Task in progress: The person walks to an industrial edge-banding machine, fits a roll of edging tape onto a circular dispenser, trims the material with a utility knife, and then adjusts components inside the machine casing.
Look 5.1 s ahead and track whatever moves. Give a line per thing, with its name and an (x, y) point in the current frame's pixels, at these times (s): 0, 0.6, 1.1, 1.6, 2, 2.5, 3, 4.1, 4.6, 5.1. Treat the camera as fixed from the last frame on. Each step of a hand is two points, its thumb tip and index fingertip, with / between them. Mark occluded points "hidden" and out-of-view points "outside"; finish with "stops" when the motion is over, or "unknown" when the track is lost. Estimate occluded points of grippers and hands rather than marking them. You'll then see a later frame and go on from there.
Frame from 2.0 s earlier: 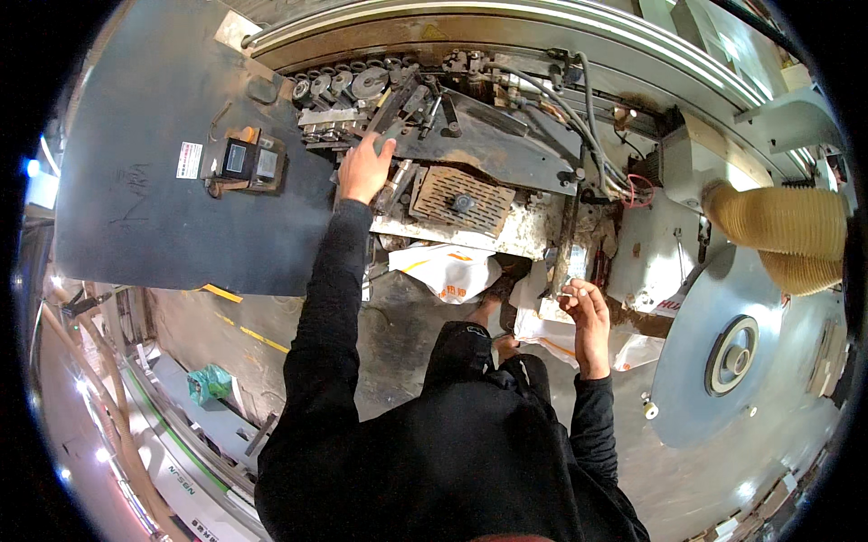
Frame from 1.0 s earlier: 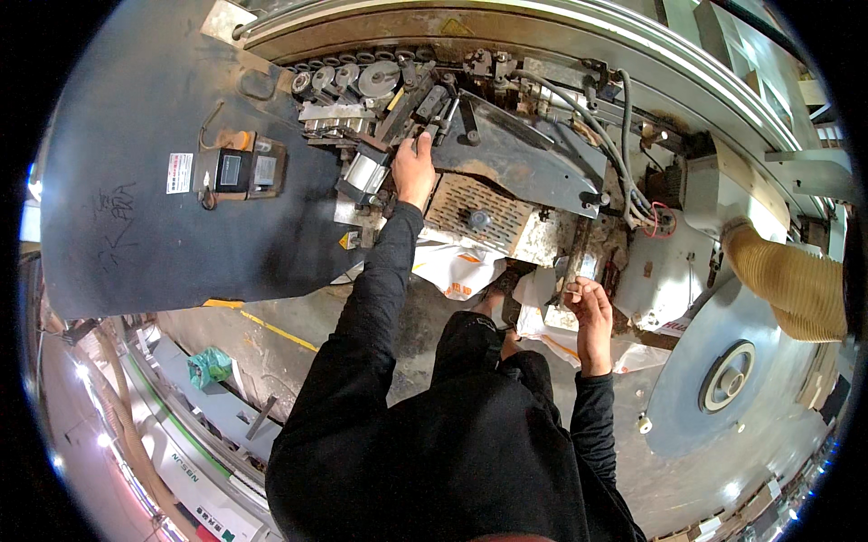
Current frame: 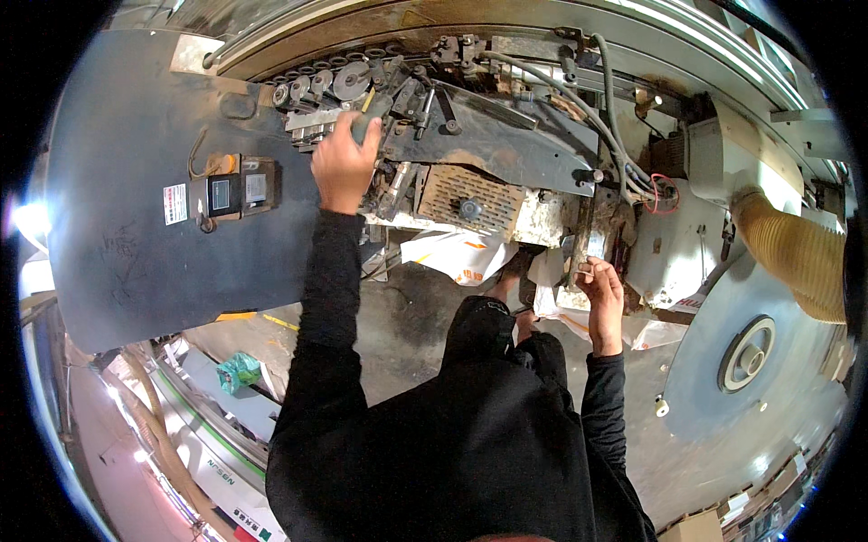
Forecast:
dark-handled screwdriver: (365, 119) (388, 67) (385, 60) (399, 68) (400, 56) (331, 104) (547, 288) (595, 350) stops
left hand: (377, 122)/(357, 118) (398, 74)/(375, 64) (392, 65)/(371, 54) (406, 74)/(392, 60) (400, 65)/(398, 46) (330, 127)/(332, 129) (503, 281)/(502, 275) (363, 61)/(353, 65) (336, 105)/(329, 92) (470, 284)/(470, 274)
right hand: (600, 267)/(589, 260) (612, 271)/(602, 263) (613, 271)/(602, 264) (614, 267)/(603, 262) (620, 277)/(609, 269) (598, 270)/(590, 264) (555, 268)/(552, 267) (591, 344)/(589, 347) (588, 343)/(591, 340) (591, 358)/(594, 349)

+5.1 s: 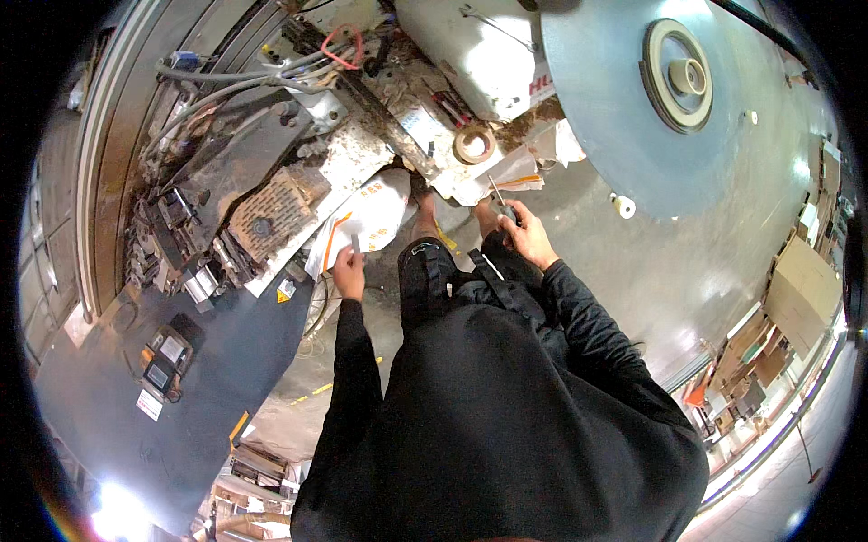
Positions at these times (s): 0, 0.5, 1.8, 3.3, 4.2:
dark-handled screwdriver: (503, 206) (535, 191) (457, 163) hidden hidden
roll of edging tape: (677, 76) (677, 76) (683, 76) (674, 102) (596, 70)
left hand: (362, 252)/(356, 244) (527, 213)/(536, 209) (476, 169)/(470, 160) (286, 240)/(276, 227) (220, 160)/(218, 159)
right hand: (505, 217)/(504, 206) (537, 191)/(526, 184) (654, 119)/(658, 111) (359, 228)/(349, 221) (264, 104)/(270, 103)

